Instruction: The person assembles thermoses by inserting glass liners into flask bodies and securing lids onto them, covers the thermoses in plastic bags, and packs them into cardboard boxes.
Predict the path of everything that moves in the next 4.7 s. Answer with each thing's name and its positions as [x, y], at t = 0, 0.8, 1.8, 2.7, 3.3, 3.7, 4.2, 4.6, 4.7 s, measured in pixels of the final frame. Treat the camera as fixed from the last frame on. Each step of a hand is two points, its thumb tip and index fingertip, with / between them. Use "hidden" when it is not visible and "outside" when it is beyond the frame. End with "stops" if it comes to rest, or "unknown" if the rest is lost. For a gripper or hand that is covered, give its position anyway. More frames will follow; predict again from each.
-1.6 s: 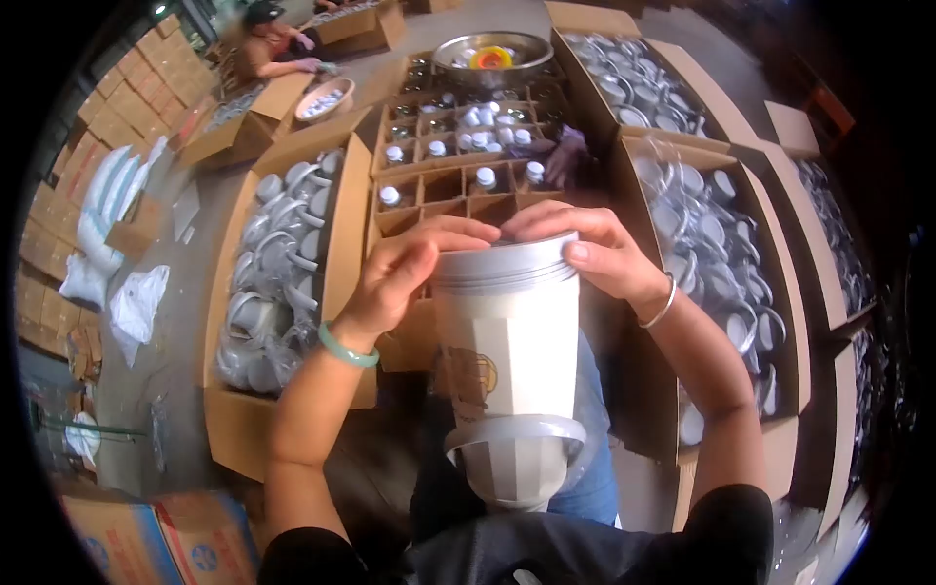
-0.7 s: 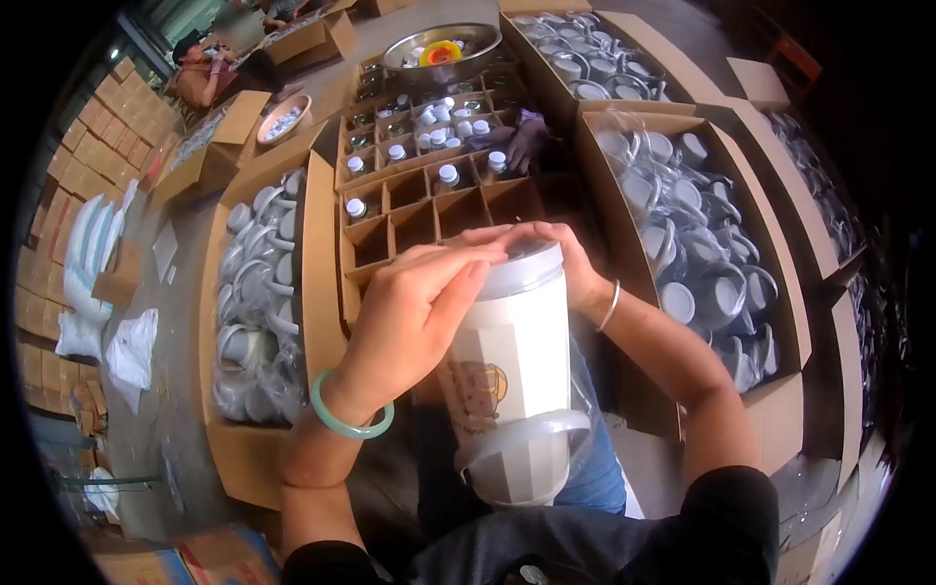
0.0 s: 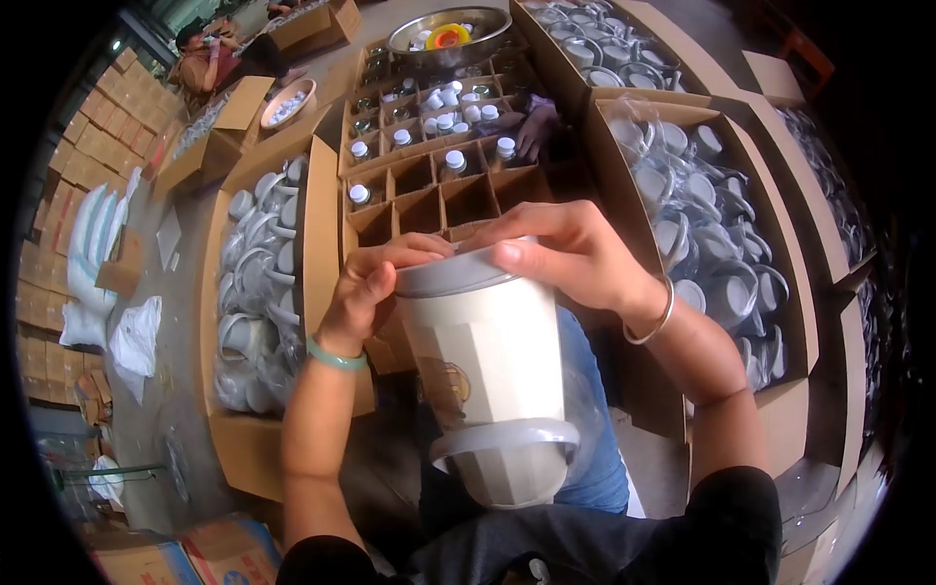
cream thermos body with grey handle: [491, 377] [493, 371] [501, 395] [490, 383] [536, 443] [536, 475] [514, 513] [434, 489] [432, 487]
grey round screw-on lid: [462, 269] [490, 273] [449, 299] [471, 283] [577, 334] [591, 358] [510, 411] [311, 444] [312, 444]
left hand: [386, 271]/[442, 270] [423, 257]/[458, 243] [415, 219]/[483, 216] [393, 203]/[488, 222] [454, 416]/[475, 342] [411, 459]/[455, 360] [402, 479]/[399, 388] [289, 481]/[309, 383] [284, 477]/[301, 381]
right hand: [497, 257]/[484, 250] [546, 241]/[502, 239] [562, 317]/[466, 268] [505, 250]/[479, 266] [523, 500]/[462, 467] [499, 524]/[504, 498] [455, 532]/[447, 452] [543, 419]/[538, 364] [543, 425]/[535, 376]

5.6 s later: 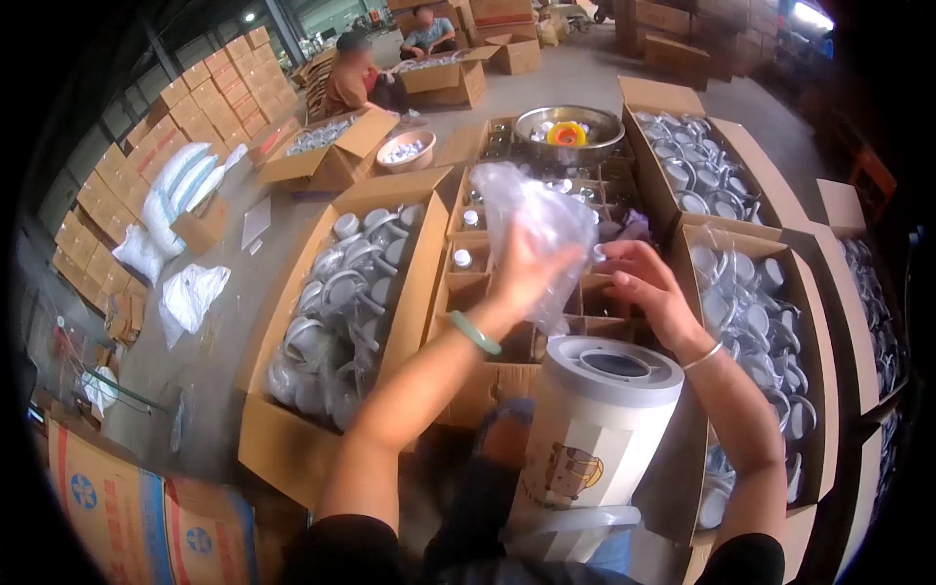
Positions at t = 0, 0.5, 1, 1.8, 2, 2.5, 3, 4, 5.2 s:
cream thermos body with grey handle: [588, 453] [588, 453] [588, 453] [556, 455] [527, 457] [493, 470] [412, 451] [239, 337] [317, 331]
grey round screw-on lid: [613, 367] [613, 367] [613, 367] [565, 349] [531, 349] [475, 368] hidden hidden hidden
clear plastic bag: [538, 234] [565, 281] [565, 287] [564, 403] [537, 413] [494, 437] [418, 434] [231, 361] hidden
left hand: [584, 258]/[552, 216] [522, 288]/[521, 265] [500, 312]/[497, 300] [490, 532]/[498, 494] outside outside/[477, 575] [345, 513]/[334, 484] [204, 270]/[205, 266] [524, 348]/[521, 335]
right hand: [609, 288]/[603, 261] [625, 282]/[617, 280] [668, 313]/[654, 303] [608, 532]/[599, 513] [584, 533]/[580, 525] [523, 530]/[519, 519] [491, 465]/[499, 457] [246, 298]/[254, 302] [555, 357]/[566, 335]

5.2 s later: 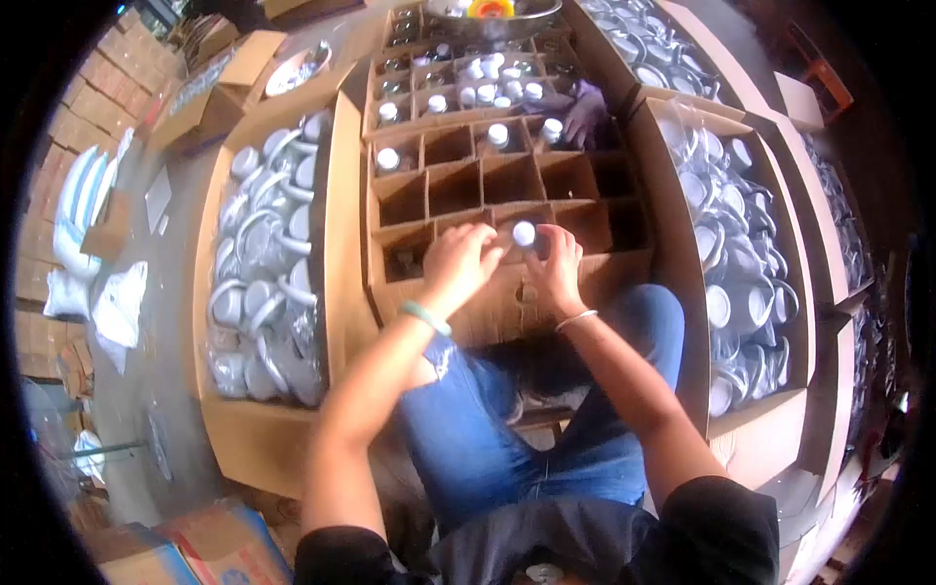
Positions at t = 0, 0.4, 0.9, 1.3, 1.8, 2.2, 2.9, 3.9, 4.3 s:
cream thermos body with grey handle: hidden hidden hidden hidden [300, 298] [300, 298] [300, 298] [298, 319] [204, 321]
left hand: [496, 257]/[488, 241] [408, 401]/[406, 396] [440, 389]/[438, 391] [448, 383]/[445, 384] [348, 370]/[319, 359] [345, 410]/[330, 408] [290, 348]/[291, 329] [288, 345]/[289, 314] [129, 294]/[128, 278]
right hand: [530, 259]/[540, 231] [684, 299]/[708, 256] [683, 311]/[702, 276] [680, 330]/[704, 292] [683, 329]/[704, 285] [687, 329]/[703, 287] [687, 329]/[707, 285] [686, 325]/[702, 285] [666, 306]/[689, 264]

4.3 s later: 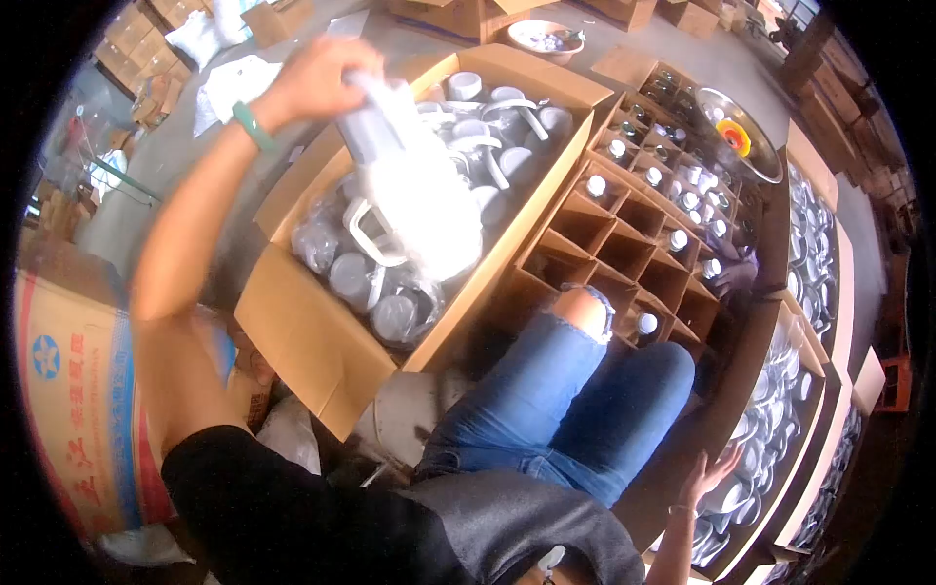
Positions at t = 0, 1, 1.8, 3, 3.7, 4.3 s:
cream thermos body with grey handle: [417, 190] [641, 279] [650, 376] [664, 387] [704, 363] [685, 364]
clear plastic bag: [436, 219] [592, 357] [674, 288] hidden hidden hidden
grey round screw-on lid: hidden hidden hidden [702, 307] [742, 309] [733, 301]
left hand: [364, 98]/[375, 84] outside [681, 242]/[688, 257] [673, 234]/[687, 257] [760, 328]/[764, 299] [746, 280]/[718, 245]
right hand: [698, 449]/[730, 434] [613, 373]/[653, 355] [625, 439]/[628, 410] [765, 373]/[761, 354] [765, 312]/[737, 280] [783, 317]/[767, 277]

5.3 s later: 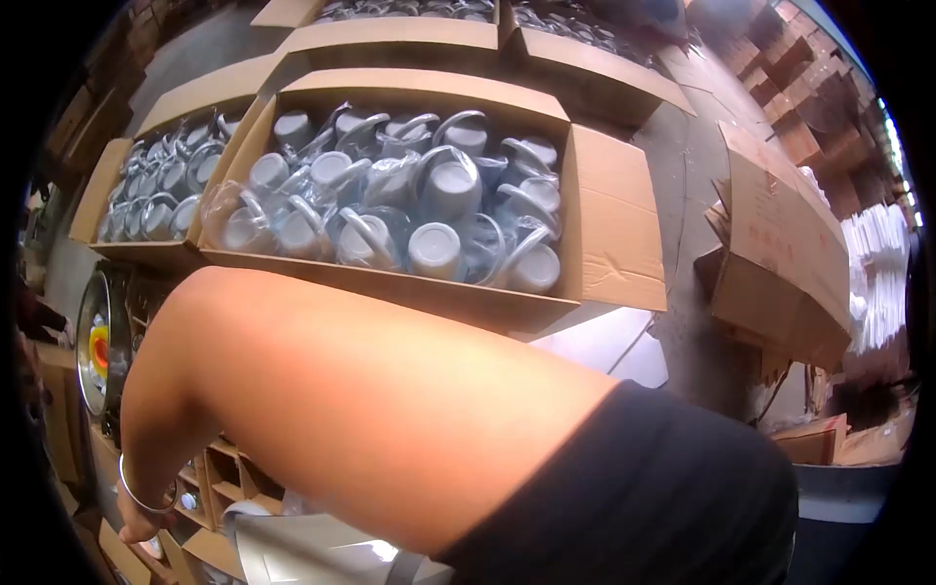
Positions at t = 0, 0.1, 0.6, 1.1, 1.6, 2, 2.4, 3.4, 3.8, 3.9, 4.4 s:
cream thermos body with grey handle: [322, 553] [322, 553] [322, 553] [322, 553] [322, 553] [322, 553] [322, 553] [349, 571] [395, 575] [397, 577] outside
grey round screw-on lid: [246, 515] [255, 518] [283, 528] [283, 528] [283, 528] [270, 535] [276, 548] [293, 583] [293, 583] [293, 583] [298, 532]
glass liner with white cap: [218, 374] [218, 374] [218, 374] [218, 374] [217, 379] [224, 385] [149, 449] outside outside outside outside
purple cloth: hidden hidden [183, 333] [201, 348] [178, 328] stops
left hand: [244, 517]/[243, 512] [256, 516]/[258, 513] [271, 546]/[282, 543] [266, 558]/[263, 557] [268, 542]/[257, 545] [264, 537]/[250, 539] [184, 506]/[210, 473] outside/[244, 583] outside/[271, 574] outside/[273, 575] [300, 527]/[276, 530]
right hand: [133, 535]/[171, 532] [155, 550]/[181, 537] [200, 382]/[195, 368] [200, 327]/[189, 325] [222, 389]/[204, 370] [222, 390]/[208, 377] [165, 448]/[105, 419] [238, 571]/[230, 540] [317, 579]/[300, 548] [326, 567]/[308, 541] outside/[272, 536]

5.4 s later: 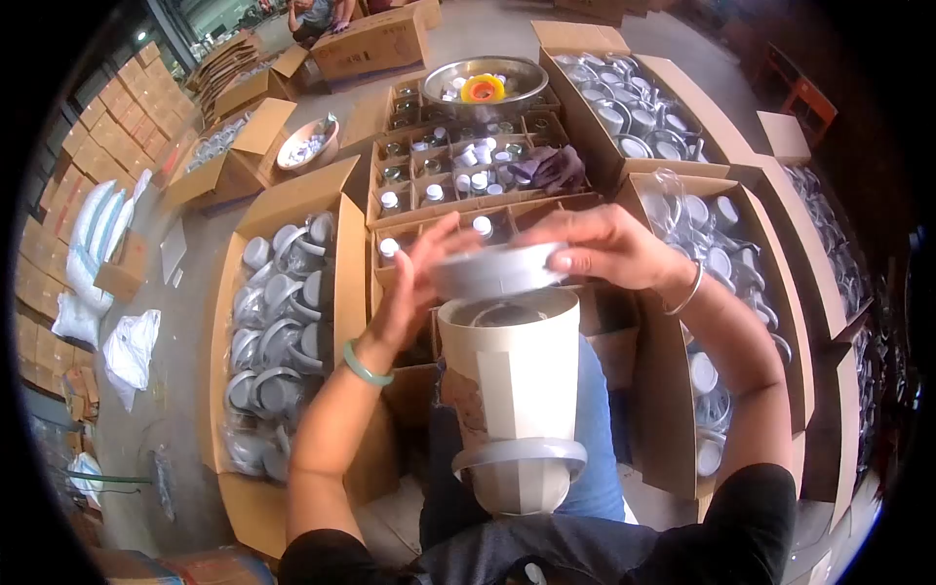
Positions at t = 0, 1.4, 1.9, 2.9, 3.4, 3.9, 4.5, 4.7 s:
cream thermos body with grey handle: [512, 392] [517, 423] [545, 426] [552, 396] [584, 411] [537, 410] [532, 394] [525, 400]
grey round screw-on lid: [497, 271] [490, 308] [493, 300] [496, 287] [532, 299] [486, 345] [536, 310] [542, 302]
left hand: [400, 246]/[452, 214] [418, 272]/[491, 267] [540, 261]/[576, 266] [574, 243]/[588, 242] [602, 115]/[592, 92] [509, 248]/[549, 227] [429, 303]/[433, 290] [311, 378]/[289, 374]
right hand: [554, 266]/[520, 237] [573, 328]/[507, 264] [523, 311]/[519, 306] [520, 277]/[501, 293] [538, 296]/[523, 309] [505, 339]/[476, 324] [528, 300]/[553, 292] [543, 285]/[561, 286]

